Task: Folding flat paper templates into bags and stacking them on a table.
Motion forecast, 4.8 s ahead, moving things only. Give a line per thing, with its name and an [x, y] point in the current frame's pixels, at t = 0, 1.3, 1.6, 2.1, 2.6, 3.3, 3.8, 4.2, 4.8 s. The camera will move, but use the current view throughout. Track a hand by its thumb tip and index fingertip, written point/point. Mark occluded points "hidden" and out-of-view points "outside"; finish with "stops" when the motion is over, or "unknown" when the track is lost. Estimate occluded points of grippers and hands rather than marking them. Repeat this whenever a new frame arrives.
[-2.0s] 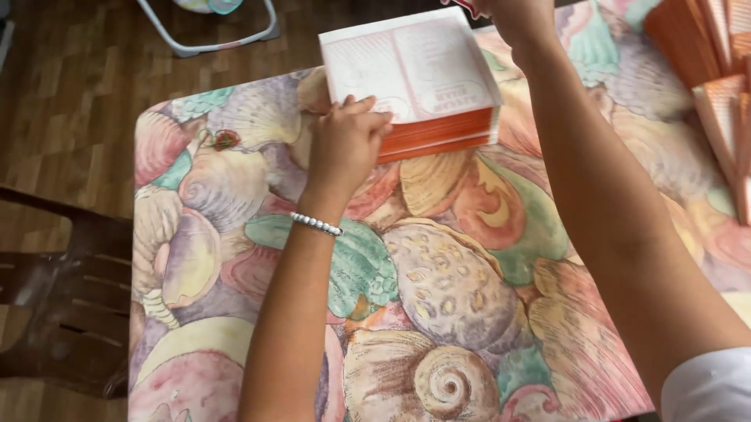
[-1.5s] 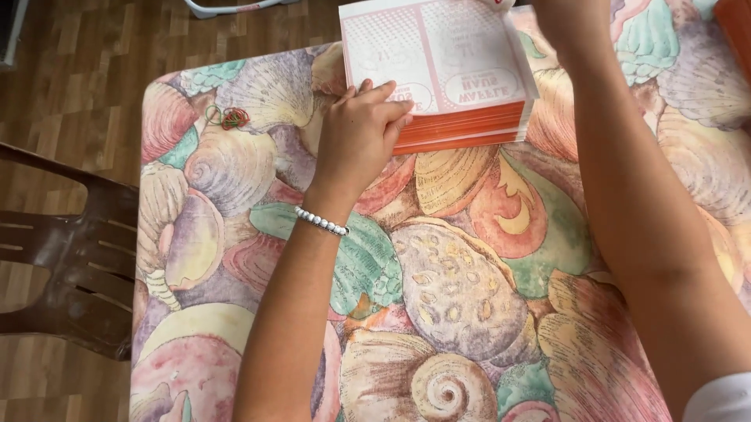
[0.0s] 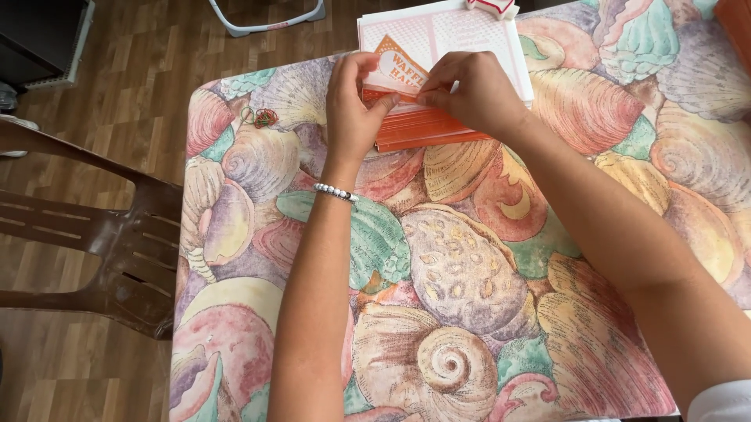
small red and white paperweight: [492, 7] [492, 7] [492, 7] outside outside outside outside [484, 3] [484, 3]
thin bunch of printed paper bag templates: [444, 53] [443, 59] [440, 58] [441, 54] [429, 36] [474, 95] [468, 113] [460, 93] [512, 151]
left hand: [397, 94]/[384, 71] [386, 91]/[368, 58] [378, 96]/[364, 58] [363, 98]/[380, 78] [355, 57]/[360, 51] [408, 70]/[397, 61] [410, 89]/[404, 83] [411, 75]/[406, 67] [429, 152]/[417, 156]
right hand: [419, 97]/[420, 94] [422, 93]/[421, 91] [421, 89]/[425, 91] [486, 1]/outside outside outside outside outside/[550, 3] [554, 152]/[545, 123]

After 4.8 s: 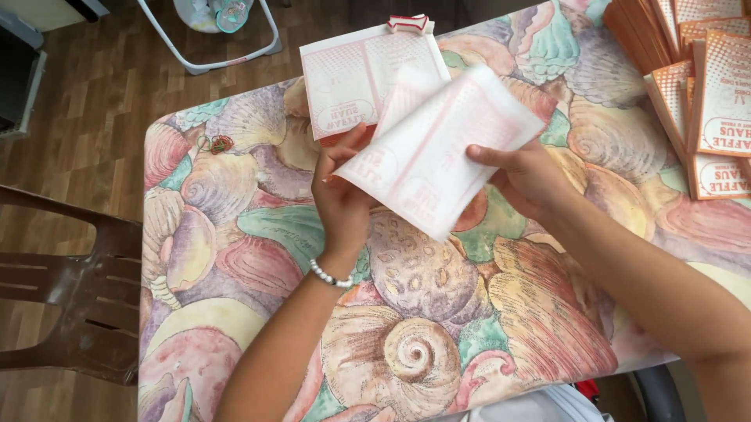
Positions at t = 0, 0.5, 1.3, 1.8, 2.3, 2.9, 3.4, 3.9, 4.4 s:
thin bunch of printed paper bag templates: [438, 147] [471, 164] [456, 158] [448, 161] [448, 160] [448, 159] [446, 161] [448, 169] [467, 232]
left hand: [363, 154]/[353, 158] [418, 185]/[420, 189] [381, 176]/[390, 179] [371, 183]/[380, 172] [379, 184]/[381, 163] [379, 182]/[383, 161] [379, 179]/[388, 163] [383, 184]/[394, 178] [398, 228]/[400, 252]
right hand: [476, 145]/[468, 121] [521, 165]/[541, 142] [506, 161]/[514, 145] [502, 163]/[517, 144] [496, 175]/[508, 148] [497, 174]/[505, 148] [494, 176]/[503, 150] [455, 186]/[490, 108] [469, 163]/[470, 161]

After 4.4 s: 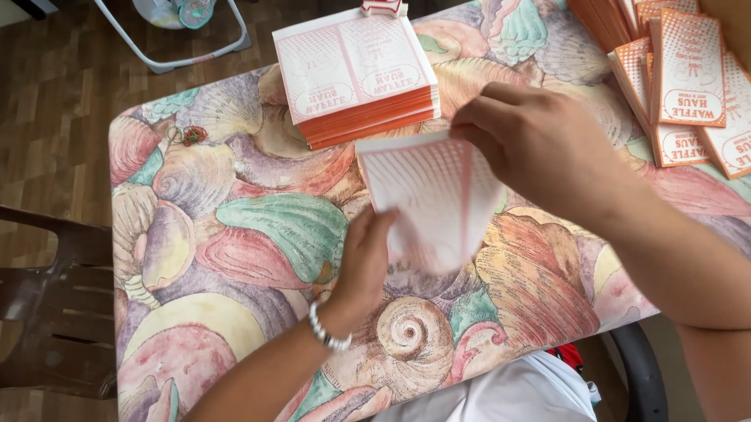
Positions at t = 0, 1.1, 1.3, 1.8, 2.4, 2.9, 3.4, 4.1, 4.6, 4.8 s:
thin bunch of printed paper bag templates: [458, 199] [466, 249] [465, 250] [463, 250] [463, 251] stops
left hand: [387, 203]/[391, 226] [386, 208]/[388, 207] [381, 206]/[382, 211] [375, 206]/[385, 208] [377, 207]/[388, 205] [391, 210]/[406, 203] [398, 218]/[392, 231] [398, 225]/[390, 228] [408, 231]/[410, 208] [409, 235]/[408, 206]
right hand: [457, 127]/[457, 126] [443, 194]/[440, 192] [448, 191]/[446, 194] [465, 191]/[443, 194] [468, 191]/[442, 192] [462, 205]/[433, 196] [465, 208]/[433, 204] [458, 208]/[420, 204] [455, 208]/[455, 211] [455, 210]/[464, 215]

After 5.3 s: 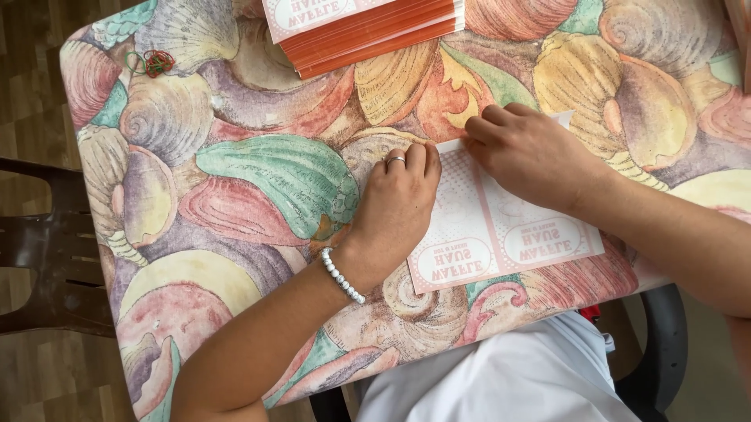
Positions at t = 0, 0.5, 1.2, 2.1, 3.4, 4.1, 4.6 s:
left hand: [419, 183]/[426, 144] [422, 184]/[436, 146] [431, 186]/[457, 140] [468, 166]/[498, 124] [406, 196]/[425, 154] [406, 193]/[423, 154] [392, 190]/[408, 157]
right hand: [478, 148]/[486, 152] [538, 132]/[529, 142] [553, 135]/[533, 121] [547, 135]/[540, 129] [468, 158]/[464, 160] [440, 170]/[439, 171] [510, 144]/[515, 148]

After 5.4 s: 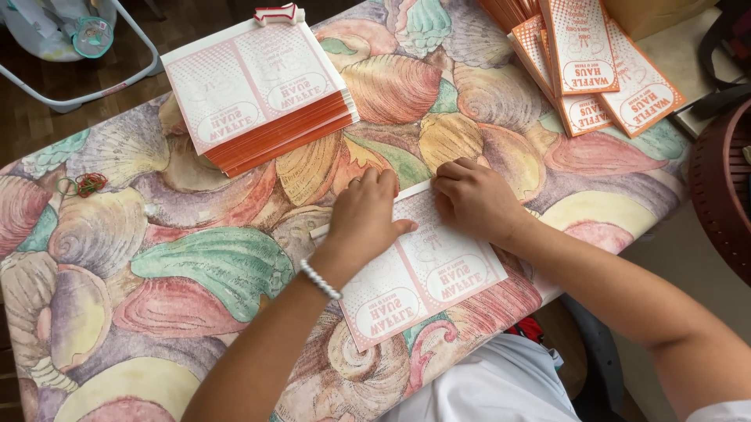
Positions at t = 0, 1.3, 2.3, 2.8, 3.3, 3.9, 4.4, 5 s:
thin bunch of printed paper bag templates: [406, 256] [383, 157] [376, 259] [382, 259] [383, 259] [386, 261] stops
left hand: [421, 226]/[396, 201] [339, 177]/[349, 181] [327, 267]/[302, 230] [329, 268]/[300, 221] [334, 270]/[304, 219] [337, 268]/[304, 208] [337, 269]/[298, 222] [341, 253]/[330, 198]
right hand: [441, 192]/[446, 197] [284, 145]/[284, 96] [310, 207]/[306, 204] [312, 210]/[312, 208] [323, 217]/[326, 216] [346, 219]/[350, 220] [342, 217]/[347, 219] [380, 212]/[370, 204]

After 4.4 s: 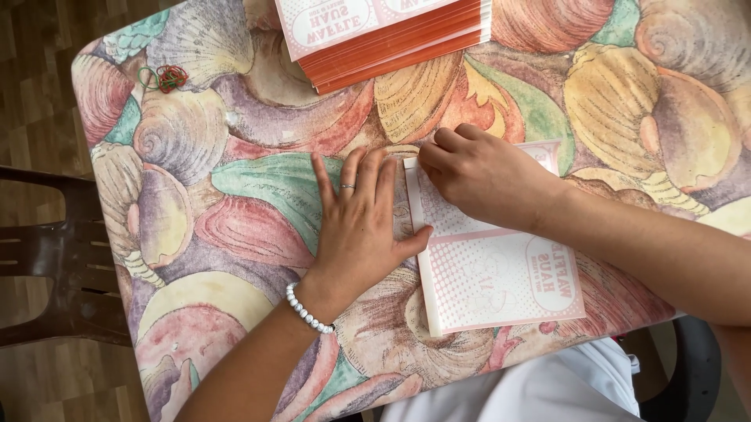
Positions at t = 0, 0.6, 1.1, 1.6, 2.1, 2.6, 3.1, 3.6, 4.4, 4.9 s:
thin bunch of printed paper bag templates: [494, 233] [495, 235] [500, 232] [501, 233] [499, 233] [495, 231] [498, 237] [498, 237] [494, 239] [497, 194]
left hand: [431, 228]/[396, 165] [439, 212]/[441, 144] [444, 203]/[441, 154] [442, 200]/[460, 154] [435, 186]/[478, 149] [455, 181]/[471, 146] [445, 185]/[475, 154] [434, 192]/[459, 162] [431, 182]/[432, 153] [424, 152]/[421, 152]
right hand: [446, 168]/[451, 171] [493, 170]/[483, 158] [548, 154]/[539, 161] [530, 162]/[501, 150] [529, 160]/[489, 147] [541, 159]/[534, 157] [500, 161]/[501, 168] [485, 169]/[483, 174] [485, 177]/[492, 181] [539, 137]/[559, 52]

